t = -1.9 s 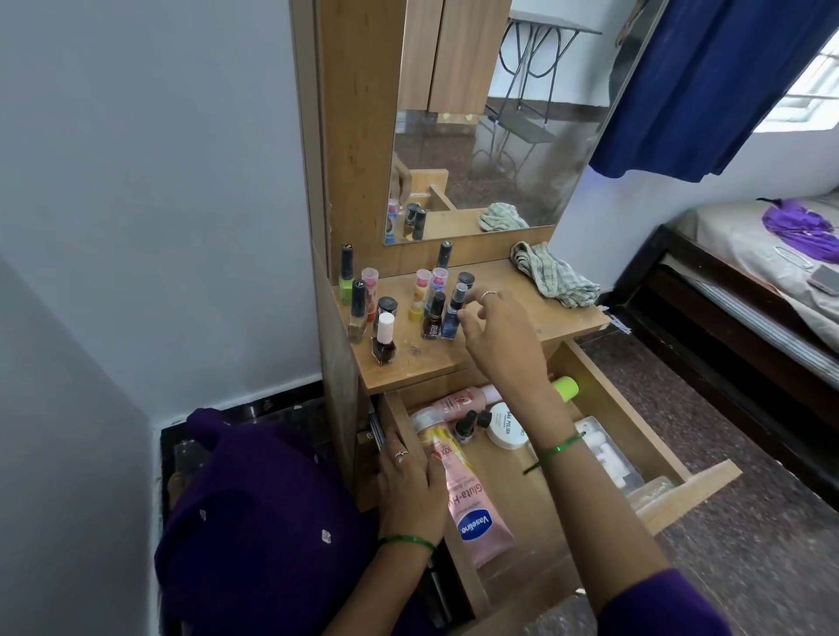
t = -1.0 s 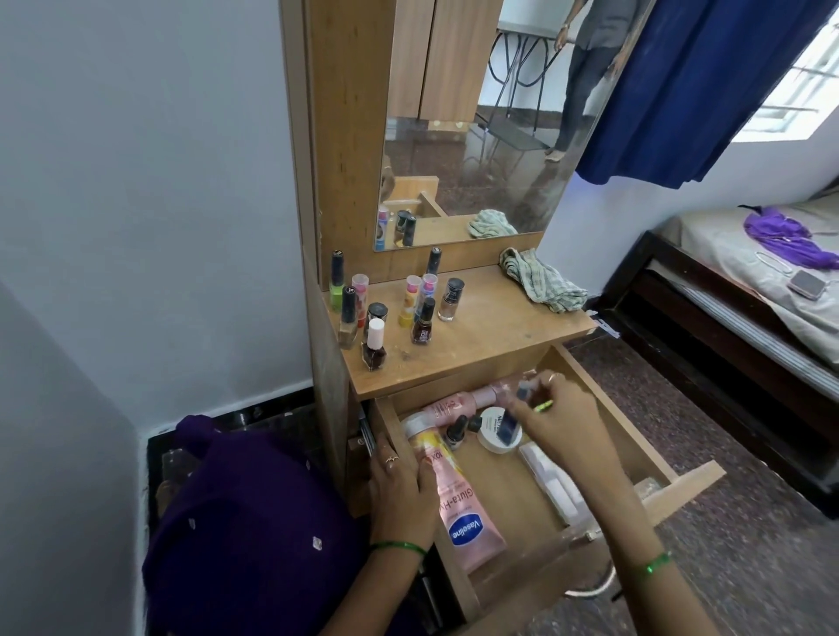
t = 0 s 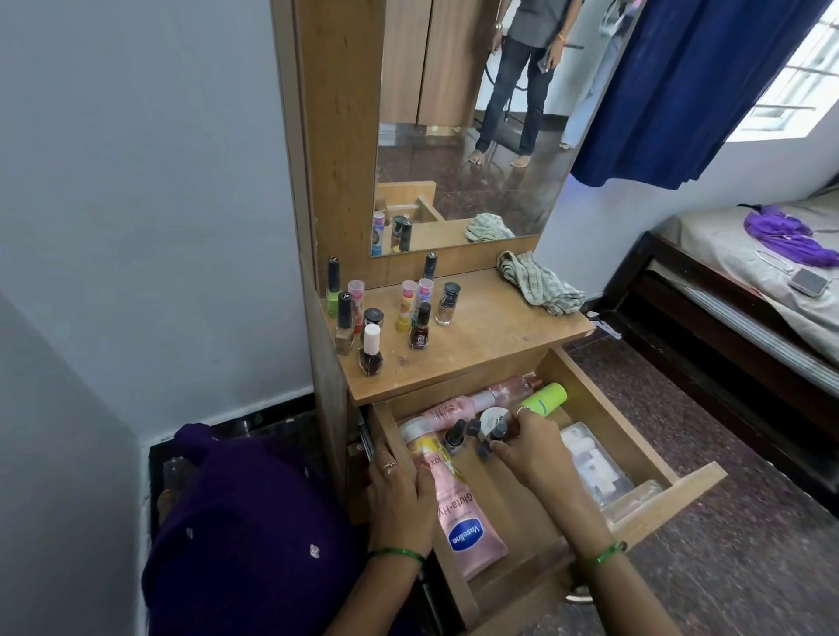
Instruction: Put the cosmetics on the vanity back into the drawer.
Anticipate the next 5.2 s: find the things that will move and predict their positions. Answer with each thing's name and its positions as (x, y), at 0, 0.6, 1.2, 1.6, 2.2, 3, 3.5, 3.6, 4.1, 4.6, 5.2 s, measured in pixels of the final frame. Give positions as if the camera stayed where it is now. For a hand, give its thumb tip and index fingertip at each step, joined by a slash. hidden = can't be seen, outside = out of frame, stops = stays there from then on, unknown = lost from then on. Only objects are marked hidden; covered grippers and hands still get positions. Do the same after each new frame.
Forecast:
dark red nail polish with black cap: (419, 328) (419, 328) (472, 351) (546, 455) (509, 456) stops
beige nail polish with wide black cap: (447, 303) (447, 303) (447, 303) (447, 303) (447, 303) (447, 303) (448, 303) (450, 306) (554, 385) (531, 455) (524, 459)
right hand: (496, 444)/(502, 434) (433, 317)/(449, 308) (465, 345)/(491, 351) (543, 452)/(562, 457) (510, 459)/(516, 452) (530, 367)/(528, 350) (449, 311)/(443, 274) (449, 313)/(448, 290) (548, 393)/(555, 377) (530, 463)/(533, 446) (545, 458)/(534, 434)

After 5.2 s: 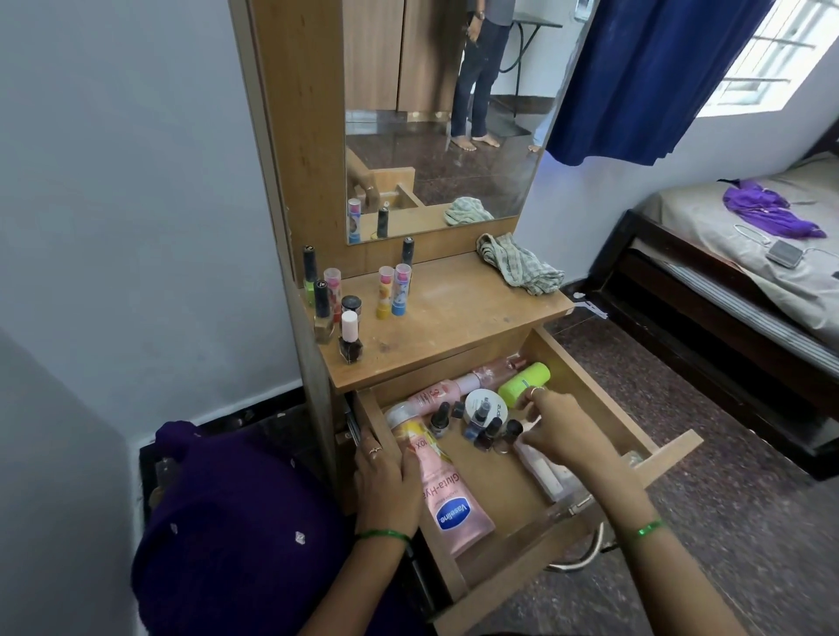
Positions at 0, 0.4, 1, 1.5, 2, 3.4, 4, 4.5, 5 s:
blue lip balm tube: (400, 290) (400, 290) (399, 296) (455, 327) (471, 417) hidden (464, 429) stops
yellow lip balm tube: (384, 292) (384, 292) (384, 292) (384, 292) (384, 292) (384, 292) (384, 292) (462, 336) (458, 433)
right hand: (528, 435)/(517, 413) (448, 334)/(449, 305) (406, 288)/(379, 269) (457, 318)/(449, 302) (477, 419)/(476, 410) (371, 355)/(370, 319) (388, 292)/(372, 250) (464, 333)/(466, 321) (466, 433)/(458, 417)

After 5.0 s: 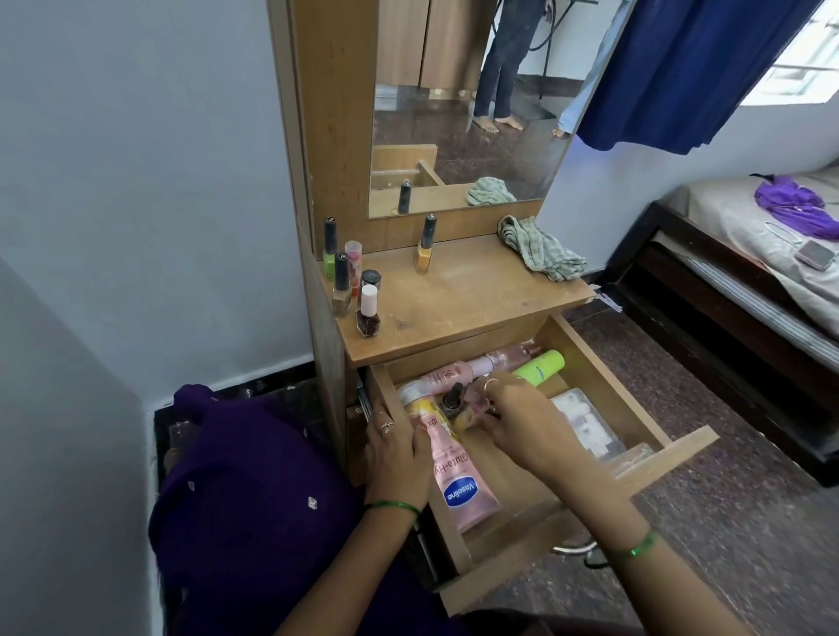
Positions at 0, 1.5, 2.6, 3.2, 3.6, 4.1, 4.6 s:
dark nail polish with white cap: (368, 311) (379, 322) (482, 435) stops
orange nail polish with tall black cap: (426, 244) (426, 244) (426, 244) (426, 244) (426, 244) (429, 248) (510, 341)
right hand: (479, 414)/(471, 397) (375, 321)/(383, 309) (479, 430)/(491, 424) (486, 406)/(499, 403) (461, 254)/(463, 238) (451, 248)/(433, 243) (533, 330)/(526, 325)

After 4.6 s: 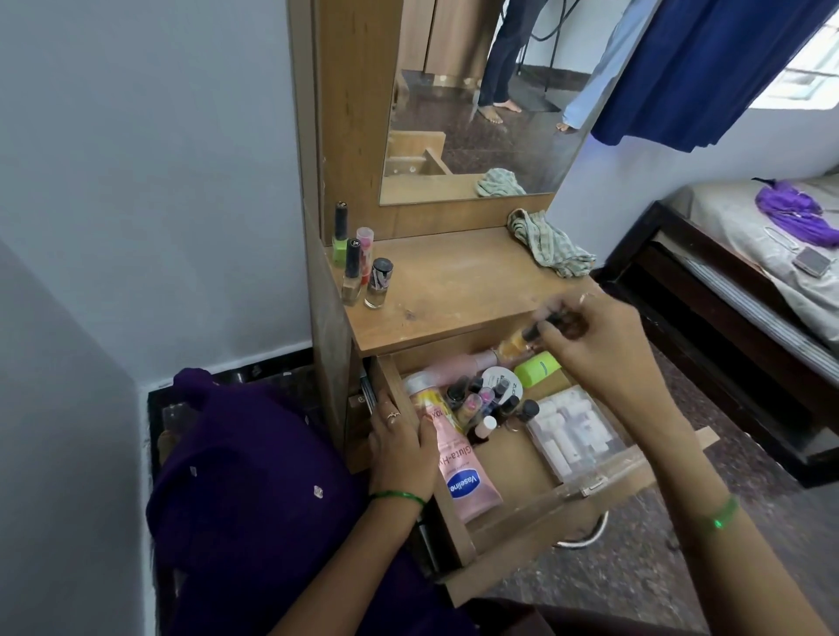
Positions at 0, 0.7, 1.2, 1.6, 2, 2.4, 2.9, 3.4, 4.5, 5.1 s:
orange nail polish with tall black cap: (528, 336) (515, 427) stops
clear nail polish with wide black cap: (378, 283) (378, 283) (378, 283) (378, 283) (377, 284) (435, 311) (564, 409) (531, 428) stops
right hand: (546, 325)/(539, 321) (520, 422)/(517, 415) (511, 416)/(517, 413) (462, 331)/(466, 327) (368, 291)/(369, 243) (423, 313)/(429, 302) (551, 420)/(559, 410) (527, 440)/(525, 421) (469, 333)/(473, 317) (345, 261)/(357, 254)

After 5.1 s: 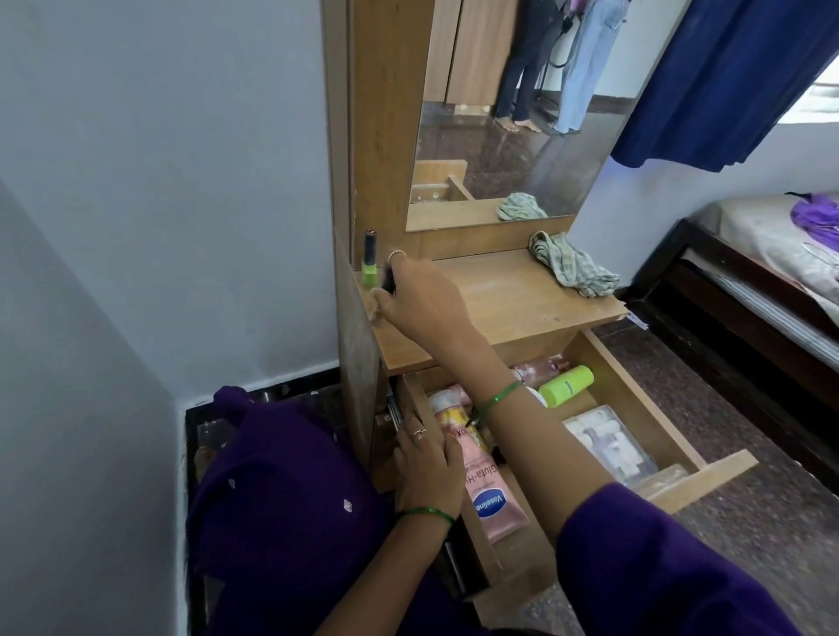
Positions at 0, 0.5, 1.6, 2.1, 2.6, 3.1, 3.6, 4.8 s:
tan nail polish with tall black cap: (384, 288) (547, 356) (583, 480) (576, 483) stops
red and pink lip balm tube: (391, 279) (391, 279) (391, 279) (391, 279) (391, 279) (420, 302) (543, 445) (522, 472)
right hand: (374, 286)/(385, 279) (538, 355)/(550, 350) (586, 479)/(583, 471) (564, 409)/(576, 414) (418, 305)/(402, 240) (420, 299)/(420, 291) (549, 448)/(554, 436) (535, 421)/(533, 407)

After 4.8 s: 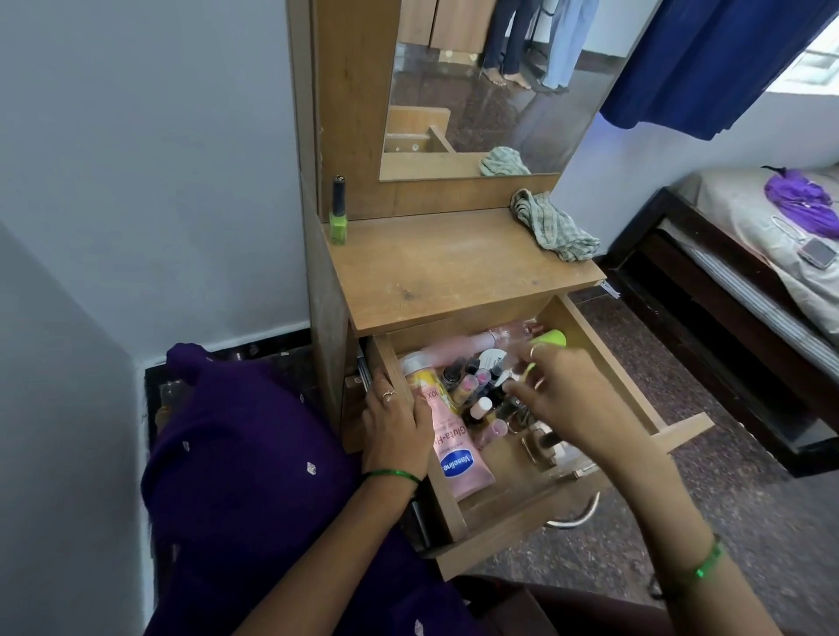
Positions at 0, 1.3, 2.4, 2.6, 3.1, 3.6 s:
green nail polish with tall black cap: (338, 211) (470, 239) (523, 426) (520, 430) stops
left hand: (418, 397)/(385, 370) (418, 394)/(382, 368) (418, 397)/(386, 370) (418, 397)/(387, 370) (422, 398)/(385, 367) (478, 412)/(410, 349)
right hand: (507, 384)/(506, 371) (468, 238)/(490, 230) (518, 427)/(534, 419) (516, 430)/(531, 421) (529, 408)/(543, 415) (612, 497)/(658, 478)

